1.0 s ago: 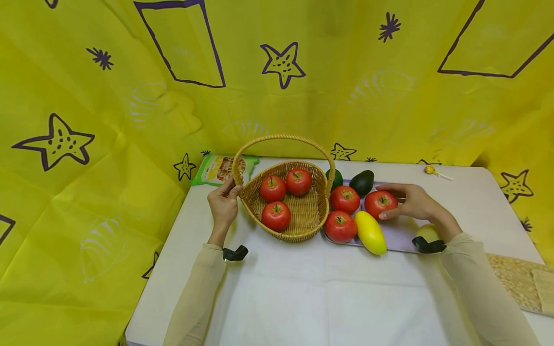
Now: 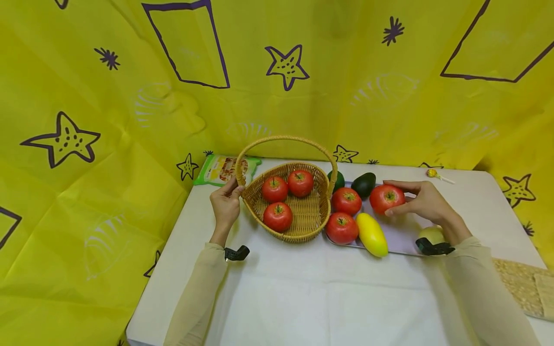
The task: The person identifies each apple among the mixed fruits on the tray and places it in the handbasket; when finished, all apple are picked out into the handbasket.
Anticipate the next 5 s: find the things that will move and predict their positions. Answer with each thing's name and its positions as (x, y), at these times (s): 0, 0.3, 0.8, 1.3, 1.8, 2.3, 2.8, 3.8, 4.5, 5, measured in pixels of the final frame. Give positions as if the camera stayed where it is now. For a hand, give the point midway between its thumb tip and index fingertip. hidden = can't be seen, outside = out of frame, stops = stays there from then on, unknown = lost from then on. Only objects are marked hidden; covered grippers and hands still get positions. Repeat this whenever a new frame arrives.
red apple: (387, 200) (382, 195) (361, 201) (342, 208) (325, 209) (312, 209) (304, 210) (303, 214) (303, 219) (303, 220)
right hand: (390, 197) (387, 192) (366, 199) (346, 206) (330, 206) (316, 206) (307, 207) (305, 213) stops

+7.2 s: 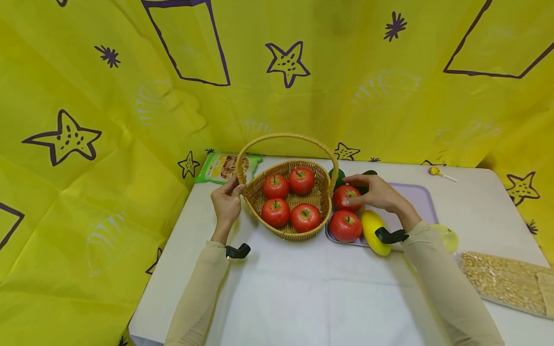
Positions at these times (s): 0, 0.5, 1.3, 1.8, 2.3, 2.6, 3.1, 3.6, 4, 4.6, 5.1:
red apple: (347, 199) (347, 199) (347, 199) (346, 199) (347, 195) (353, 190) (358, 186) (347, 196) (337, 200) (307, 202) (285, 191)
right hand: (348, 192) (350, 195) (347, 196) (346, 196) (353, 189) (362, 181) (366, 175) (353, 187) (340, 194) (310, 194) (287, 184)

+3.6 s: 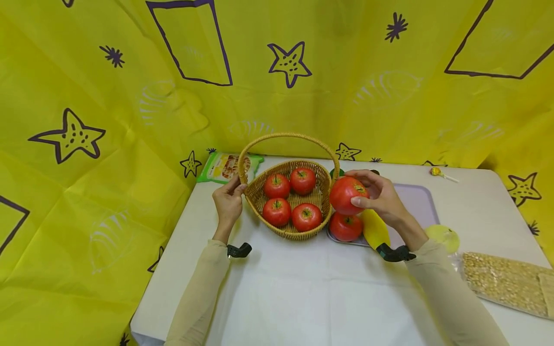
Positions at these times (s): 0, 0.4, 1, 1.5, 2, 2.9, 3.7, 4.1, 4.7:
red apple: (348, 195) (338, 199) (308, 201) (288, 190) (274, 187) (263, 187) (259, 189) stops
right hand: (354, 187) (341, 194) (311, 193) (288, 183) (274, 180) (260, 182) (255, 186) stops

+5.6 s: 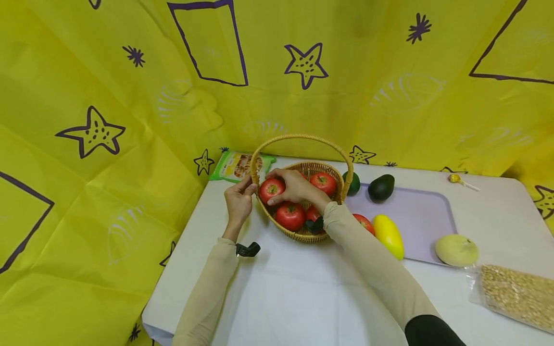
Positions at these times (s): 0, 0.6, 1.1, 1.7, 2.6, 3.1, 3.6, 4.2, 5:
red apple: (364, 224) (364, 224) (364, 224) (364, 224) (364, 224) (361, 231) (361, 230) (368, 212) (349, 207)
right hand: (271, 190) (271, 192) (272, 191) (303, 203) (361, 226) (360, 231) (357, 230) (367, 213) (349, 205)

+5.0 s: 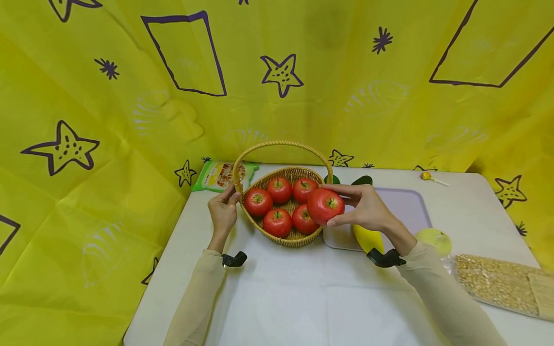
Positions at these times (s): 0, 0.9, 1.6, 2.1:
red apple: (325, 207) (281, 197) (286, 194) (286, 195)
right hand: (330, 206) (283, 197) (286, 190) (287, 192)

